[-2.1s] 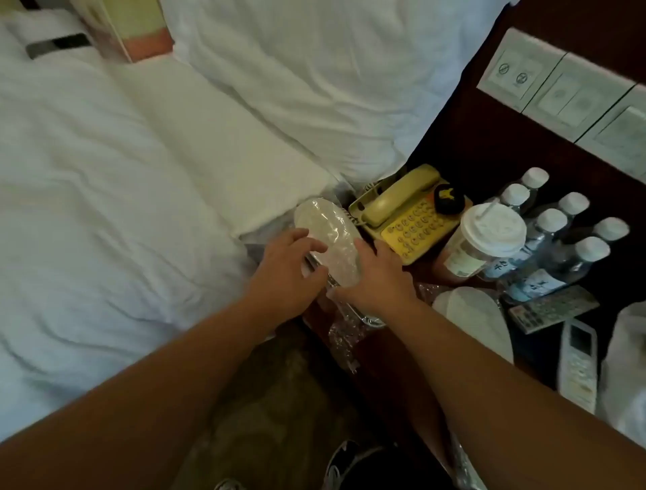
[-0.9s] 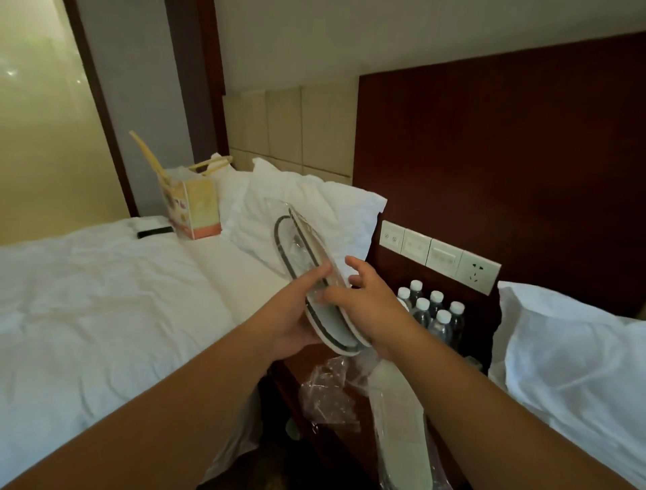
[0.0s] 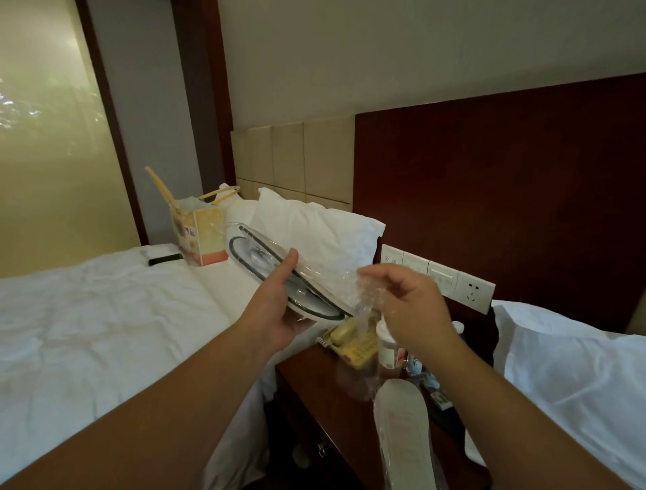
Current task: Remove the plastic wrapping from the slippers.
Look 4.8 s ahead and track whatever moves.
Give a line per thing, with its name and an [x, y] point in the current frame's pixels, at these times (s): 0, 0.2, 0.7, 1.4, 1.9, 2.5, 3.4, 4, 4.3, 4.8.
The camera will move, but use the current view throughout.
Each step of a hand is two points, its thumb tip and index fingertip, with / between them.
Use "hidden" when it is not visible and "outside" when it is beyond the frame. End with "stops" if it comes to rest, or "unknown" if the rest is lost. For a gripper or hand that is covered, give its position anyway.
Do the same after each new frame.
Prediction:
white slipper with dark trim: [301, 268] [300, 278] [267, 254] [272, 258] [292, 258] [298, 272] [323, 307] [322, 293] [327, 293] [332, 311]
white slipper with dark trim: [288, 283] [287, 283] [253, 264] [277, 245] hidden hidden hidden hidden hidden hidden
clear plastic wrapper: [313, 283] [313, 284] [275, 273] [282, 265] [294, 263] [290, 266] [268, 250] [258, 215] [255, 210] [268, 228]
left hand: [302, 253]/[312, 270] [307, 257]/[314, 272] [289, 245]/[267, 258] [288, 238]/[288, 260] [287, 248]/[285, 258] [275, 242]/[272, 248] [261, 233]/[256, 237] [287, 246]/[288, 245] [291, 248]/[289, 256] [297, 264]/[297, 270]
right hand: [371, 287]/[356, 274] [385, 274]/[382, 268] [371, 266]/[372, 250] [307, 304]/[306, 291] [316, 303]/[324, 284] [323, 308]/[331, 287] [335, 323]/[329, 316] [336, 311]/[332, 302] [339, 311]/[337, 303] [346, 327]/[341, 318]

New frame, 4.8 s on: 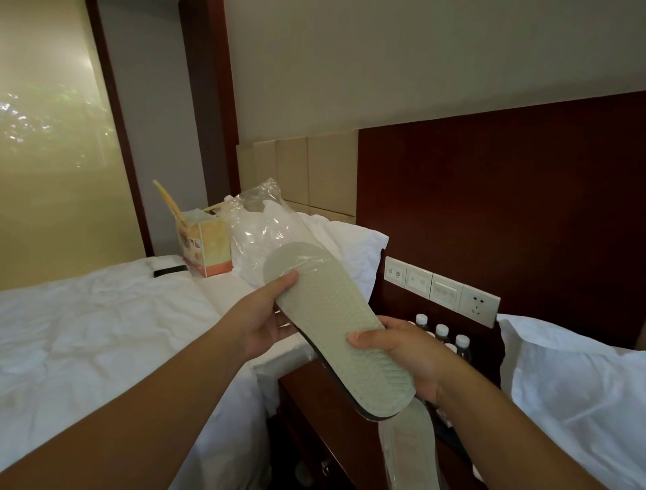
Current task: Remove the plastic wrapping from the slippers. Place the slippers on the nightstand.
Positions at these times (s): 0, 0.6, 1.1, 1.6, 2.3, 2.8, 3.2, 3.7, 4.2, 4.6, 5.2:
white slipper with dark trim: [336, 325] [373, 357] [370, 324] [363, 329] [347, 322] [325, 322] [344, 331] [351, 343] [348, 358] [340, 375] [343, 371]
white slipper with dark trim: hidden hidden hidden hidden [337, 322] [302, 332] [279, 341] [305, 354] [322, 356] [320, 370] [326, 367]
clear plastic wrapper: [273, 242] [276, 303] [307, 359] [325, 396] [340, 422] stops
left hand: [301, 279]/[301, 283] [301, 316]/[305, 318] [321, 372]/[321, 364] [348, 406]/[339, 414] [334, 325]/[347, 341] [317, 335]/[317, 327] [276, 332]/[284, 322] [291, 363]/[294, 363] [308, 375]/[293, 376] [313, 409]/[296, 398] [323, 379]/[306, 366]
right hand: [350, 343]/[344, 333] [395, 378]/[388, 369] [395, 350]/[389, 348] [389, 362]/[384, 361] [354, 337]/[350, 342] [313, 360]/[339, 307] [354, 340]/[356, 320] [371, 361]/[363, 354] [364, 386]/[365, 372] [348, 410]/[352, 394] [350, 392]/[358, 368]

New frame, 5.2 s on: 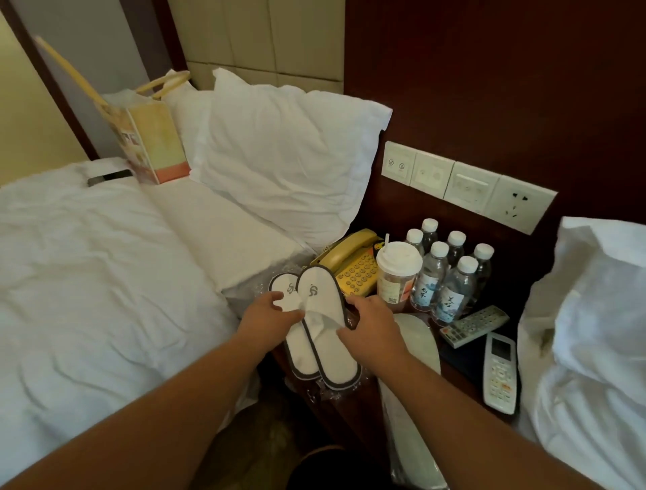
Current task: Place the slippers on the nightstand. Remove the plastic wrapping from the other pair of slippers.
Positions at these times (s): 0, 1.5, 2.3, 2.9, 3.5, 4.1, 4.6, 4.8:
white slipper with dark trim: [327, 325] [334, 366] stops
all-white slipper with logo: [414, 389] [428, 345] [309, 272] [270, 254] [233, 244] [238, 237] [259, 255] [271, 261]
clear plastic wrapper: [414, 399] [435, 360] [319, 279] [293, 267] [261, 250] [258, 245] [256, 256] [252, 255]
left hand: [303, 309]/[281, 293] [409, 395]/[401, 381] [343, 307]/[336, 297] [288, 291]/[296, 277] [239, 274]/[250, 259] [243, 272]/[262, 252] [196, 253]/[209, 239] [201, 244]/[218, 230]
right hand: [339, 326]/[348, 293] [489, 361]/[467, 370] [390, 394]/[439, 298] [449, 289]/[434, 279] [396, 360]/[374, 312] [329, 322]/[355, 254] [343, 304]/[350, 281] [324, 346]/[329, 293]

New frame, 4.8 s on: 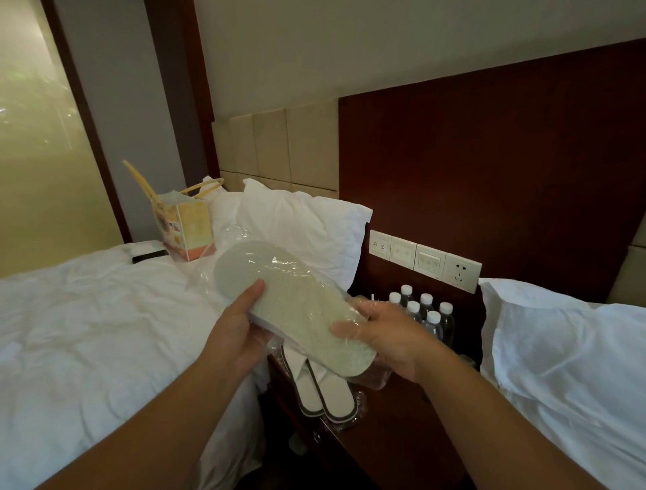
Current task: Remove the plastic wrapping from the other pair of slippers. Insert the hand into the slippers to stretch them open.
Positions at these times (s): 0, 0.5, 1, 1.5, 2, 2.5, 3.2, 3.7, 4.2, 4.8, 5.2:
all-white slipper with logo: [294, 306] [311, 314] [314, 321] [321, 319] [337, 335] [386, 301] [427, 325] [424, 355] [399, 371] [379, 352] [394, 370]
all-white slipper with logo: hidden hidden hidden hidden hidden [357, 314] [402, 332] [399, 360] [373, 374] [355, 366] [339, 372]
clear plastic wrapper: [283, 301] [270, 284] [259, 276] [240, 263] [223, 271] [279, 302] [405, 428] [419, 445] outside stops
left hand: [268, 285]/[270, 282] [270, 279]/[277, 282] [268, 282]/[275, 285] [272, 284]/[275, 287] [264, 295]/[260, 297] [302, 332]/[284, 323] [395, 454]/[397, 453] [425, 462]/[416, 456] [355, 362]/[377, 370] [354, 367]/[353, 347] [325, 365]/[330, 346]
right hand: [329, 332]/[331, 314] [331, 333]/[332, 316] [339, 341]/[336, 326] [345, 338]/[343, 325] [362, 354]/[357, 340] [413, 322]/[402, 315] [448, 338]/[438, 341] [444, 364]/[438, 367] [415, 387]/[410, 387] [378, 395]/[390, 354] [374, 371]/[390, 344]

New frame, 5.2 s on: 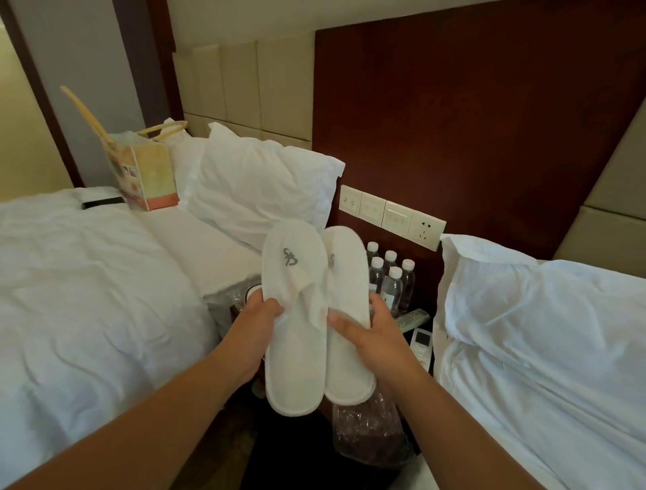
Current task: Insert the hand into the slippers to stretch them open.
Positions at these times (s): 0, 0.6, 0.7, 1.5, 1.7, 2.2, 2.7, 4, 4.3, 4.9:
all-white slipper with logo: [348, 313] [342, 300] [348, 298] [337, 283] [335, 280] [324, 281] [307, 298] [267, 293] [277, 290] [269, 286]
all-white slipper with logo: [296, 316] [303, 316] [307, 316] [299, 288] [297, 285] [279, 287] [261, 290] [203, 303] [204, 304] [176, 296]
left hand: [281, 309]/[288, 292] [305, 309]/[279, 269] [283, 302]/[272, 281] [288, 300]/[299, 288] [298, 289]/[304, 275] [296, 299]/[299, 283] [271, 293]/[275, 290] [239, 290]/[227, 279] [246, 301]/[238, 320] [228, 299]/[221, 299]
right hand: [327, 313]/[348, 289] [293, 344]/[327, 287] [298, 342]/[334, 287] [284, 317]/[318, 270] [287, 320]/[314, 272] [281, 322]/[304, 275] [261, 326]/[291, 282] [261, 305]/[261, 304] [260, 319]/[256, 311] [238, 304]/[245, 278]

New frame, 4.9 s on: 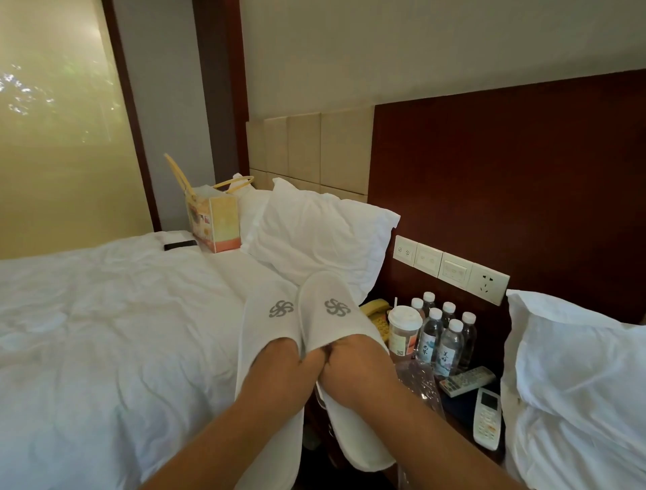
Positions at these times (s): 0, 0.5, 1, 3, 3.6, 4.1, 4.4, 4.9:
all-white slipper with logo: [343, 333] [330, 323] [342, 316] [285, 352] [299, 327] [298, 338] [288, 337] [284, 334]
all-white slipper with logo: [271, 338] [255, 320] [264, 319] [279, 320] [269, 318] [224, 310] [217, 305] [216, 305]
left hand: [317, 344]/[302, 343] [323, 337]/[290, 316] [326, 331]/[294, 299] [245, 320]/[257, 333] [229, 318]/[229, 313] [203, 289]/[205, 277] [188, 296]/[177, 266] [211, 310]/[181, 272]
right hand: [317, 349]/[320, 325] [325, 350]/[321, 340] [343, 370]/[358, 360] [288, 348]/[282, 337] [301, 336]/[292, 324] [323, 336]/[321, 311] [308, 352]/[310, 324] [305, 341]/[304, 313]

